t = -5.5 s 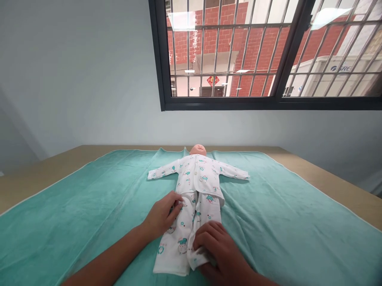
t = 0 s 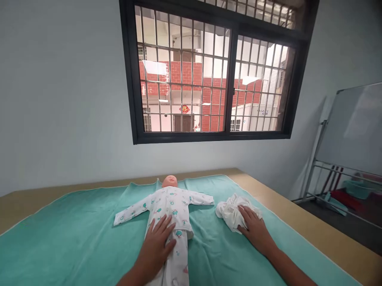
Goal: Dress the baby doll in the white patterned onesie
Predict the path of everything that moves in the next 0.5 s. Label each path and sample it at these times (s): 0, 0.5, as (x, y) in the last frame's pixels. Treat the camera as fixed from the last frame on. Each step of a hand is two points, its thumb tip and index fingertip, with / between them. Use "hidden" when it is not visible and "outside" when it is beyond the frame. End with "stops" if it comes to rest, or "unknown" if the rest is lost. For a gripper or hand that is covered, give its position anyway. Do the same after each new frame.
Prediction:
crumpled white garment: (236, 213) (243, 217)
left hand: (173, 236)/(177, 225) (164, 235)/(168, 235)
right hand: (242, 225)/(238, 209) (271, 222)/(265, 213)

